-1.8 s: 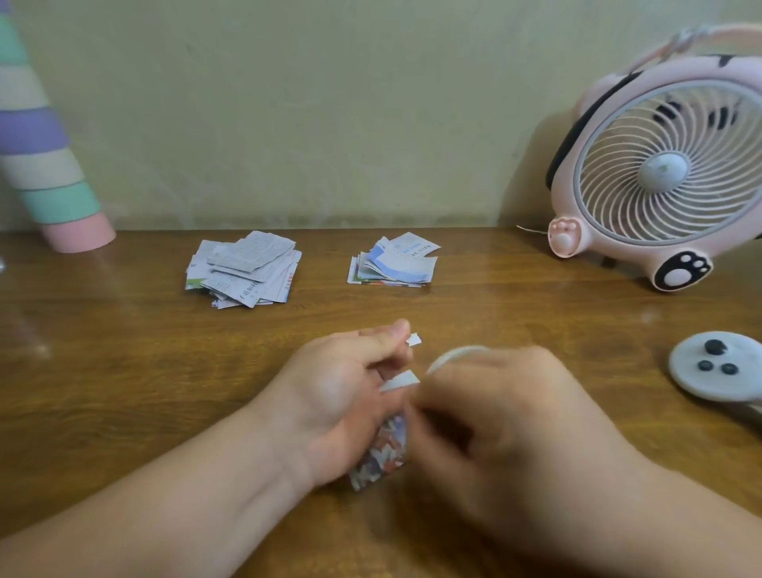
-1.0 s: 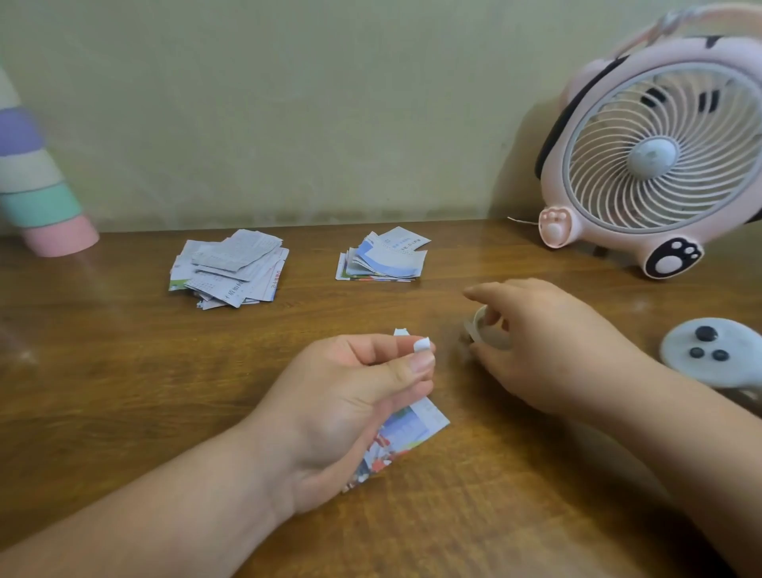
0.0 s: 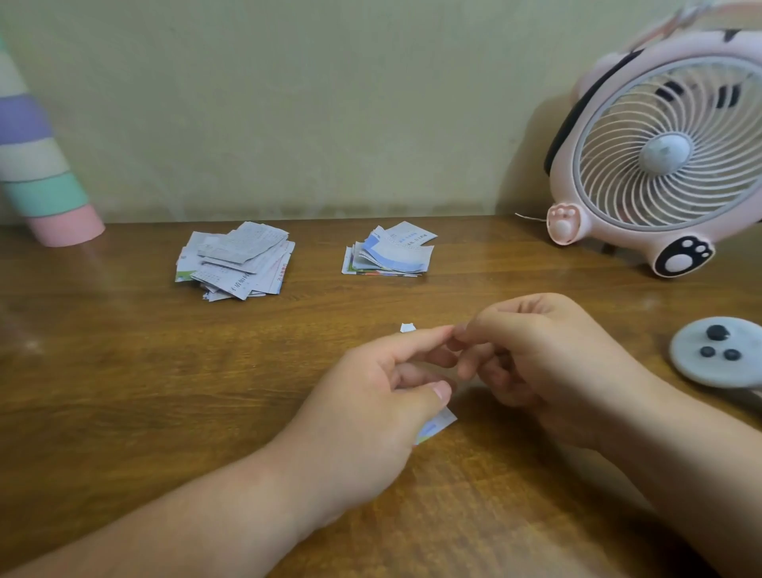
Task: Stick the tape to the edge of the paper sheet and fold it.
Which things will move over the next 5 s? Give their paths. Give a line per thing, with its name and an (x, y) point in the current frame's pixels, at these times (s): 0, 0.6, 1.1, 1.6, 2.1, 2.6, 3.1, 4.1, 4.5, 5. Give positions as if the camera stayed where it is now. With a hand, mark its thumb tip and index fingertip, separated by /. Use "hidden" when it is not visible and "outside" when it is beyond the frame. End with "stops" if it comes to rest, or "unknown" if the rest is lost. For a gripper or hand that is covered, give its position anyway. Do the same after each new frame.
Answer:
left hand: (437, 389)/(466, 340) (445, 394)/(463, 330) (431, 401)/(462, 333) (432, 408)/(465, 326) (431, 406)/(455, 323) (430, 406)/(452, 324) (437, 401)/(455, 321) (436, 384)/(450, 322) (431, 385)/(455, 328) (408, 322)/(414, 333)
right hand: (454, 335)/(449, 358) (456, 333)/(452, 352) (455, 334)/(448, 342) (446, 330)/(449, 339) (447, 324)/(446, 337) (449, 327)/(446, 339) (448, 327)/(452, 336) (441, 325)/(450, 343) (448, 327)/(458, 346) (456, 339)/(474, 347)

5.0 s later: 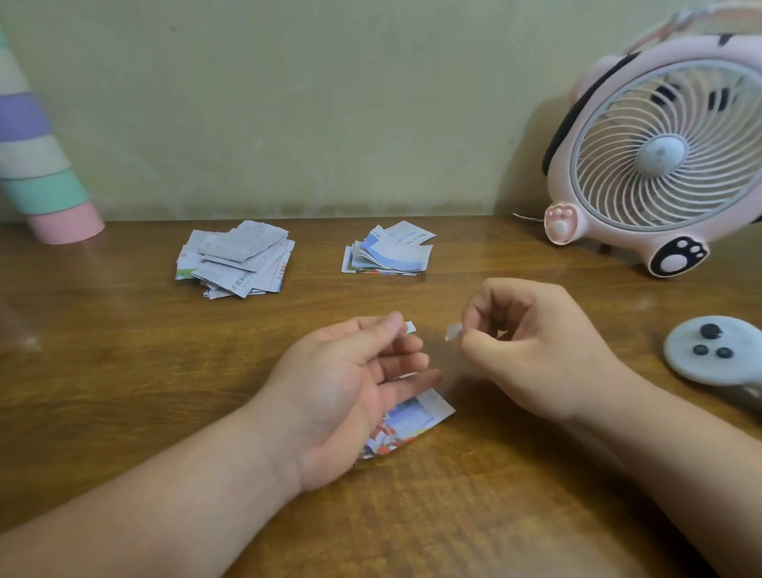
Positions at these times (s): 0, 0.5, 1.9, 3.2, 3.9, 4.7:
illustrated paper sheet: (399, 420) (399, 420) (402, 430) (453, 378) (479, 373) (484, 375)
small white tape piece: (452, 331) (424, 329) (420, 336) stops
left hand: (408, 319)/(414, 331) (352, 284)/(371, 333) (426, 376)/(403, 301) (412, 349)/(393, 276) (380, 368)/(429, 345) (401, 362)/(434, 344)
right hand: (455, 336)/(473, 344) (431, 311)/(425, 317) (416, 432)/(409, 331) (430, 330)/(433, 325) (440, 345)/(439, 358) (440, 354)/(459, 368)

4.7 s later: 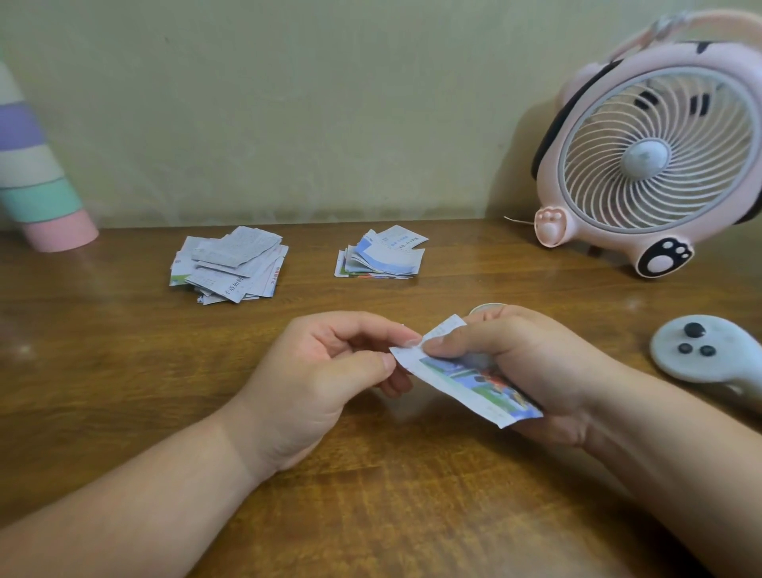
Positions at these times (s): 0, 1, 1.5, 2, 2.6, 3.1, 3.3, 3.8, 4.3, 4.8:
illustrated paper sheet: (467, 374) (460, 418) (437, 424) (452, 415) (438, 400) (432, 395) (433, 393) (436, 380) (434, 359) (404, 340)
left hand: (391, 364)/(422, 346) (436, 381)/(428, 389) (432, 359)/(417, 385) (422, 383)/(428, 385) (416, 379)/(426, 363) (421, 369)/(429, 353) (421, 367)/(425, 350) (413, 352)/(419, 352) (375, 291)/(374, 361) (410, 337)/(419, 359)
right hand: (429, 356)/(446, 368) (423, 381)/(429, 366) (431, 375)/(434, 385) (427, 378)/(436, 376) (422, 365)/(419, 368) (427, 355)/(428, 363) (427, 351)/(433, 358) (442, 334)/(442, 341) (442, 318)/(442, 327) (421, 346)/(428, 329)

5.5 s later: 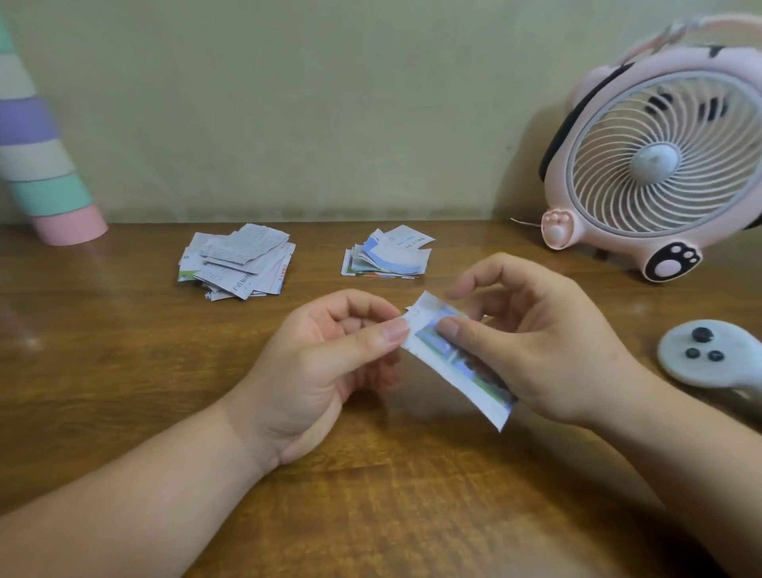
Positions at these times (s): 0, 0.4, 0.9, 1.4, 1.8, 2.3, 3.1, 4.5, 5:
illustrated paper sheet: (464, 360) (446, 379) (420, 386) (447, 444) (432, 420) (432, 420) (432, 420) (432, 420) (420, 415)
thin white tape roll: (487, 320) (487, 320) (487, 320) (487, 320) (501, 327) (451, 336) (458, 361) hidden (535, 341)
small white tape piece: hidden hidden hidden hidden hidden hidden (421, 306) hidden (406, 330)
left hand: (409, 342)/(405, 324) (417, 348)/(401, 317) (382, 315)/(374, 301) (461, 379)/(455, 440) (451, 385)/(451, 377) (435, 339)/(422, 305) (424, 328)/(428, 293) (468, 370)/(456, 392) (412, 338)/(418, 337)
right hand: (442, 324)/(455, 304) (434, 342)/(446, 344) (444, 375)/(447, 380) (446, 409)/(465, 406) (474, 342)/(490, 325) (444, 336)/(461, 350) (431, 312)/(432, 340) (465, 321)/(472, 245) (436, 405)/(446, 400)

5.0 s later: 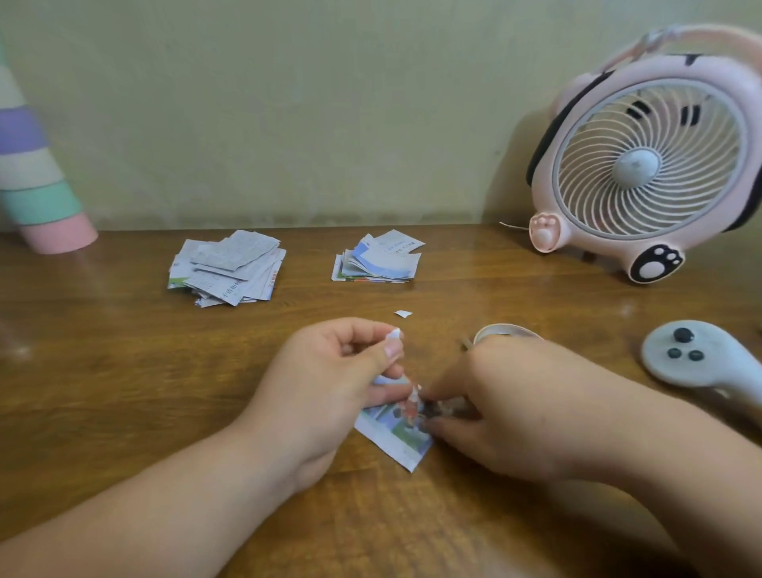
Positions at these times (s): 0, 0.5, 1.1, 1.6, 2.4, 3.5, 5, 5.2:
small white tape piece: (393, 335) (379, 276) (400, 314) (414, 342) hidden hidden (433, 320) (433, 319)
left hand: (399, 342)/(404, 341) (382, 283)/(388, 286) (421, 350)/(425, 359) (375, 305)/(423, 346) (385, 311)/(442, 330) (383, 308)/(441, 325) (394, 321)/(446, 319) (394, 318)/(445, 317)
right hand: (421, 409)/(433, 403) (415, 435)/(447, 424) (412, 432)/(459, 437) (416, 430)/(447, 429) (434, 332)/(434, 351) (432, 321)/(423, 339) (429, 327)/(436, 341) (427, 325)/(433, 342)

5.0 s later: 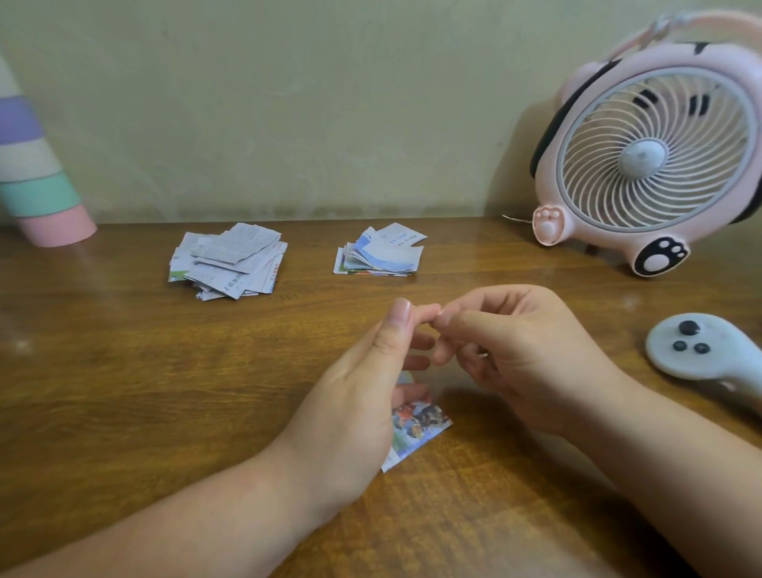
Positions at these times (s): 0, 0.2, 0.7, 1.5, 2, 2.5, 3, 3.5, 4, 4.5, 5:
small white tape piece: (439, 312) (439, 311) hidden hidden (435, 312) hidden hidden hidden hidden (423, 310) (423, 308)
left hand: (401, 312)/(452, 311) (401, 310)/(451, 309) (391, 302)/(446, 316) (387, 304)/(444, 316) (382, 302)/(442, 313) (382, 302)/(440, 314) (400, 311)/(444, 316) (423, 338)/(437, 327) (417, 358)/(431, 324) (403, 398)/(437, 318) (411, 404)/(435, 310)
right hand: (434, 319)/(442, 333) (433, 317)/(439, 334) (440, 328)/(440, 345) (432, 317)/(436, 336) (432, 315)/(435, 334) (431, 314)/(432, 332) (434, 319)/(434, 334) (431, 338)/(448, 351) (424, 324)/(434, 343) (425, 317)/(424, 311) (421, 311)/(427, 314)

